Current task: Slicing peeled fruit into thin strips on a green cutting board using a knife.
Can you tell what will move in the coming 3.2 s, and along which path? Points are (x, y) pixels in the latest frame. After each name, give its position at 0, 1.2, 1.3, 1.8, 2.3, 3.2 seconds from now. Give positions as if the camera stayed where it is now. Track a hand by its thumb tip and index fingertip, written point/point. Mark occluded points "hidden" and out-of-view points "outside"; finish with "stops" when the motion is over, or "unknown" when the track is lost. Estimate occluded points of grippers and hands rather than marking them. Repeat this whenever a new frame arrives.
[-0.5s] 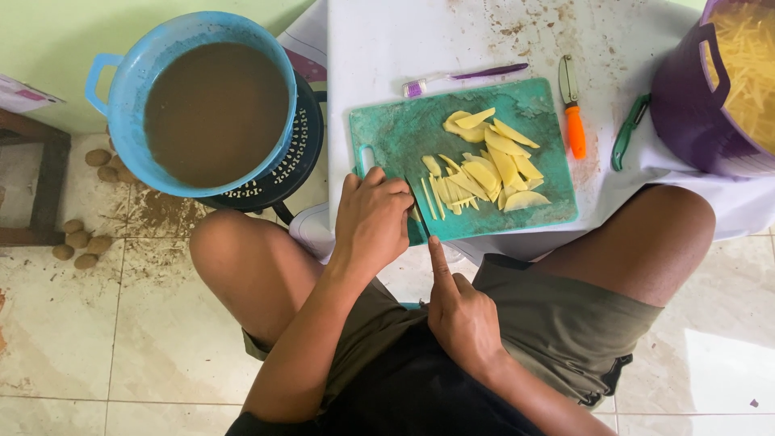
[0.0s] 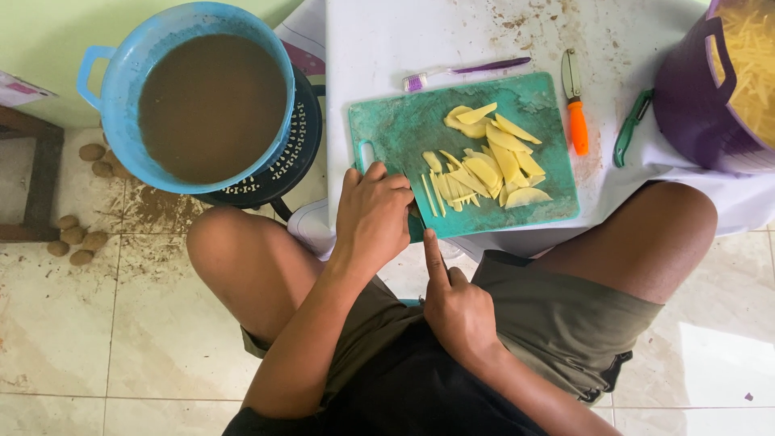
right hand: (442, 283)/(434, 231) (446, 268)/(445, 221) (444, 275)/(442, 226) (442, 274)/(422, 226) (444, 271)/(429, 227) (445, 262)/(434, 220)

